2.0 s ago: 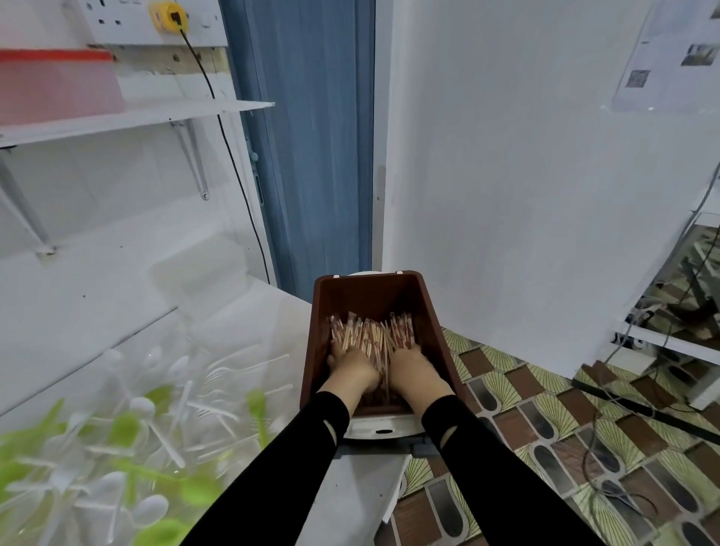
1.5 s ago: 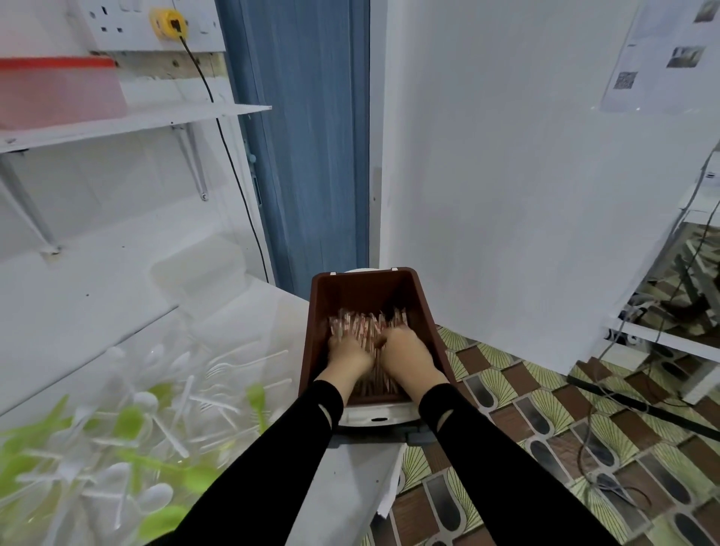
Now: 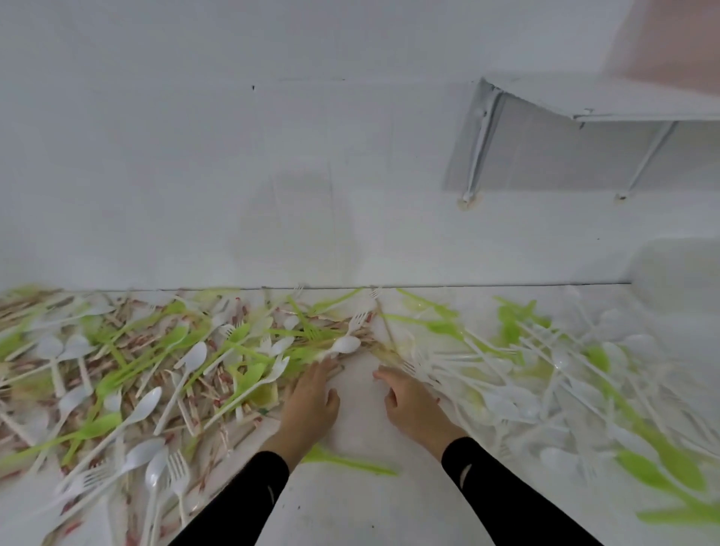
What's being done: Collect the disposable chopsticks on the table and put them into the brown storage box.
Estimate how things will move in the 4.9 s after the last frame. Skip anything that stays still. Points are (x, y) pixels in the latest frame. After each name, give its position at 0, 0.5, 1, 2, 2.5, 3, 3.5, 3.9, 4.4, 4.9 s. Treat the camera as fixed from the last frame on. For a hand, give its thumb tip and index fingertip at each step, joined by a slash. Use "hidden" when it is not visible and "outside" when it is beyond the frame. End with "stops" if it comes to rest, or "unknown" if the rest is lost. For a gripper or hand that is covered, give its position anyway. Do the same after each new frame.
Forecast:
bundle of wrapped chopsticks: hidden hidden hidden hidden hidden (375, 372) (336, 317) (290, 352) (313, 370) (321, 371)
bundle of wrapped chopsticks: hidden hidden hidden hidden hidden hidden (390, 391) (389, 395) (399, 389) (436, 319)
left hand: (335, 390)/(331, 357) (368, 350)/(338, 309) (363, 359)/(351, 353) (351, 347)/(366, 338) (356, 353)/(355, 352) (381, 363)/(381, 361) (335, 302)/(343, 295) (290, 355)/(296, 348) (315, 378)/(318, 381) (328, 375)/(331, 371)
right hand: (392, 391)/(376, 369) (402, 360)/(411, 350) (414, 350)/(415, 328) (398, 360)/(391, 343) (434, 382)/(425, 362) (440, 397)/(425, 375) (411, 409)/(407, 398) (406, 397)/(404, 396) (414, 398)/(408, 392) (428, 320)/(422, 327)

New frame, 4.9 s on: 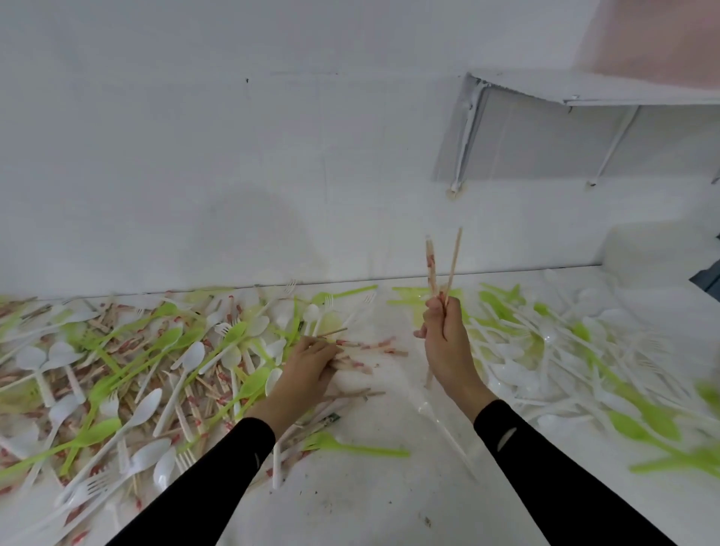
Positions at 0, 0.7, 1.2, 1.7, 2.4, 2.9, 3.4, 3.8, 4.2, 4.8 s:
bundle of wrapped chopsticks: (326, 360) (265, 302) (330, 327) (321, 314) (235, 337) (223, 417) (201, 479) (188, 439) (259, 452) (273, 451)
bundle of wrapped chopsticks: (439, 299) (356, 319) (400, 337) (423, 343) (373, 400) (375, 364) (372, 380) (341, 408) (337, 416) (401, 375)
green plastic fork: (356, 448) (356, 448) (356, 448) (356, 448) (356, 448) (356, 448) (356, 448) (356, 448) (356, 448) (388, 385)
left hand: (334, 364)/(336, 360) (278, 305)/(287, 317) (352, 339)/(327, 337) (326, 317)/(322, 331) (252, 353)/(257, 358) (250, 413)/(259, 409) (236, 448)/(255, 445) (212, 435)/(227, 462) (264, 460)/(256, 455) (248, 499)/(268, 464)
right hand: (432, 300)/(426, 308) (363, 328)/(355, 323) (401, 341)/(409, 344) (404, 332)/(410, 346) (340, 418)/(330, 400) (383, 374)/(379, 379) (362, 385)/(352, 392) (295, 414)/(332, 448) (327, 421)/(327, 433) (405, 386)/(410, 393)

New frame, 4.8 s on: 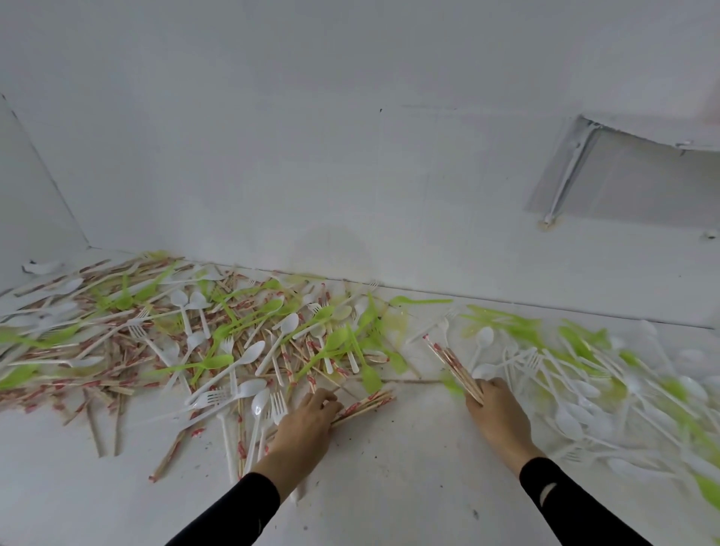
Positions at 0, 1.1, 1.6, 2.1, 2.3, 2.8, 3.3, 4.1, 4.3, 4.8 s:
bundle of wrapped chopsticks: (343, 414) (347, 411) (318, 344) (235, 335) (219, 329) (266, 358) (275, 312) (327, 345) (363, 336) (391, 324)
bundle of wrapped chopsticks: (467, 381) (422, 359) (418, 376) (352, 359) (349, 355) (391, 317) (413, 315) (418, 356) (438, 342) (552, 342)
green plastic fork: (453, 385) hidden hidden (487, 417) stops
left hand: (317, 448)/(338, 424) (332, 449)/(335, 425) (331, 352)/(336, 350) (256, 325)/(267, 344) (237, 316)/(250, 328) (268, 370)/(262, 378) (289, 308)/(290, 321) (341, 349)/(343, 348) (363, 344)/(360, 346) (380, 331)/(379, 327)
right hand: (469, 391)/(473, 399) (428, 370)/(432, 382) (400, 369)/(402, 373) (342, 361)/(342, 369) (332, 368)/(346, 369) (370, 321)/(378, 330) (401, 315)/(407, 320) (419, 368)/(425, 373) (428, 358)/(437, 364) (524, 330)/(520, 341)

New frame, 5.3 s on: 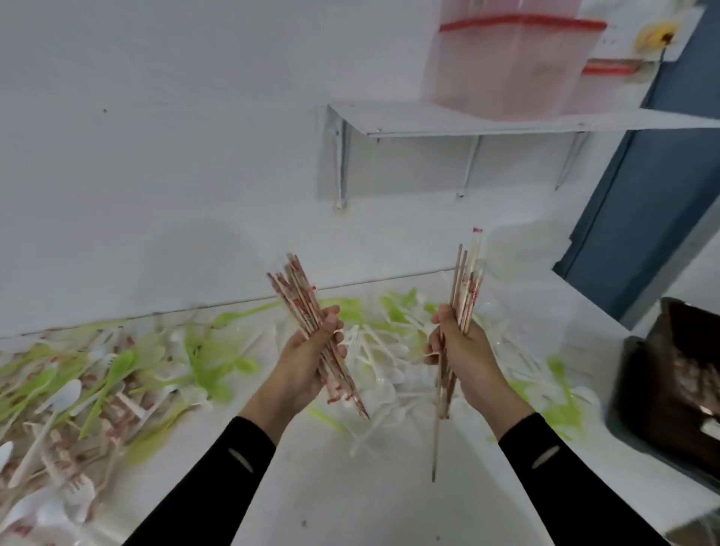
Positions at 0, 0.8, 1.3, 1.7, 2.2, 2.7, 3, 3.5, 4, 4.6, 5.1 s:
bundle of wrapped chopsticks: (317, 332) (541, 296) (712, 311) outside (702, 359) (688, 378) hidden hidden hidden hidden hidden
bundle of wrapped chopsticks: (454, 326) outside outside outside outside outside hidden hidden hidden hidden hidden
left hand: (334, 316)/(340, 310) (548, 283)/(561, 281) outside outside (703, 395)/(683, 335) (677, 395)/(682, 366) outside (399, 390)/(423, 387) outside outside (11, 418)/(11, 416)
right hand: (442, 305)/(432, 322) (716, 291)/(696, 297) outside outside outside outside outside (456, 371)/(444, 366) (153, 493)/(138, 503) (103, 476)/(102, 473) (108, 364)/(106, 363)

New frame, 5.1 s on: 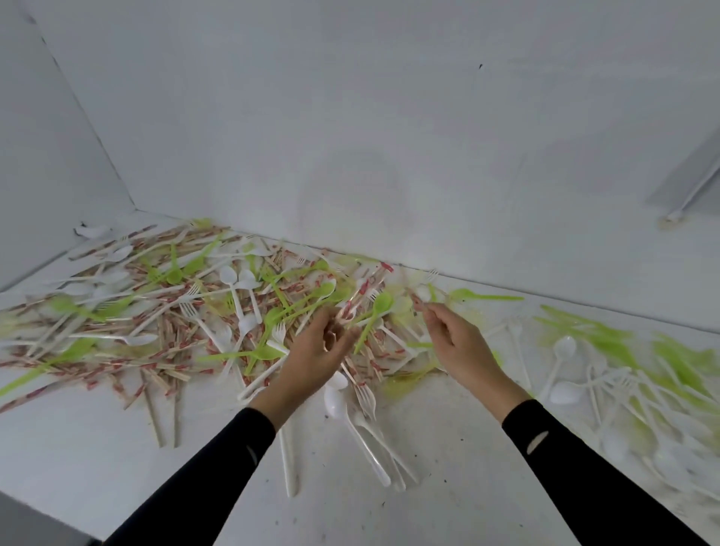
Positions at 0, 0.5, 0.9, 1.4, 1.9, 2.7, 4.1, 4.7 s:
bundle of wrapped chopsticks: (343, 315) (333, 348) (337, 341) (351, 271) (335, 298) (393, 275) (430, 271) (374, 296)
bundle of wrapped chopsticks: (422, 306) (378, 345) (412, 339) (457, 335) (444, 331) (498, 336) (533, 332) (546, 308)
left hand: (356, 327)/(352, 324) (335, 353)/(337, 350) (344, 338)/(350, 339) (364, 275)/(369, 285) (347, 284)/(358, 292) (401, 281)/(398, 290) (431, 280)/(424, 288) (385, 307)/(377, 320)
right hand: (427, 313)/(414, 308) (360, 352)/(374, 347) (413, 345)/(421, 356) (458, 334)/(450, 348) (431, 318)/(423, 324) (481, 325)/(466, 321) (510, 346)/(508, 339) (509, 310)/(513, 294)

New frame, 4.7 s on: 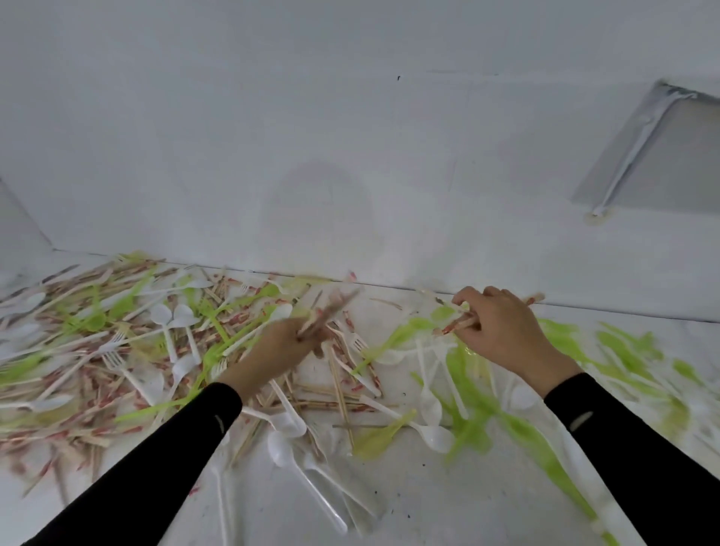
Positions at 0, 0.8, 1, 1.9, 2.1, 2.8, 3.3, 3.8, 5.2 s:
bundle of wrapped chopsticks: (317, 321) (337, 381) (336, 393) (318, 419) (318, 404) (347, 371) (342, 373) (343, 387) (265, 302)
bundle of wrapped chopsticks: (489, 315) (405, 448) (407, 434) (367, 364) (379, 359) (447, 338) (456, 295) (420, 353) (310, 323)
left hand: (329, 332)/(323, 346) (338, 391)/(326, 380) (334, 402)/(329, 385) (310, 440)/(323, 415) (309, 429)/(316, 405) (338, 375)/(369, 342) (332, 393)/(354, 377) (338, 395)/(356, 386) (256, 268)/(266, 258)
right hand: (453, 321)/(457, 303) (395, 468)/(406, 464) (395, 442)/(398, 445) (360, 371)/(376, 376) (374, 360)/(388, 367) (430, 348)/(431, 348) (443, 296)/(446, 308) (405, 346)/(417, 366) (327, 358)/(346, 345)

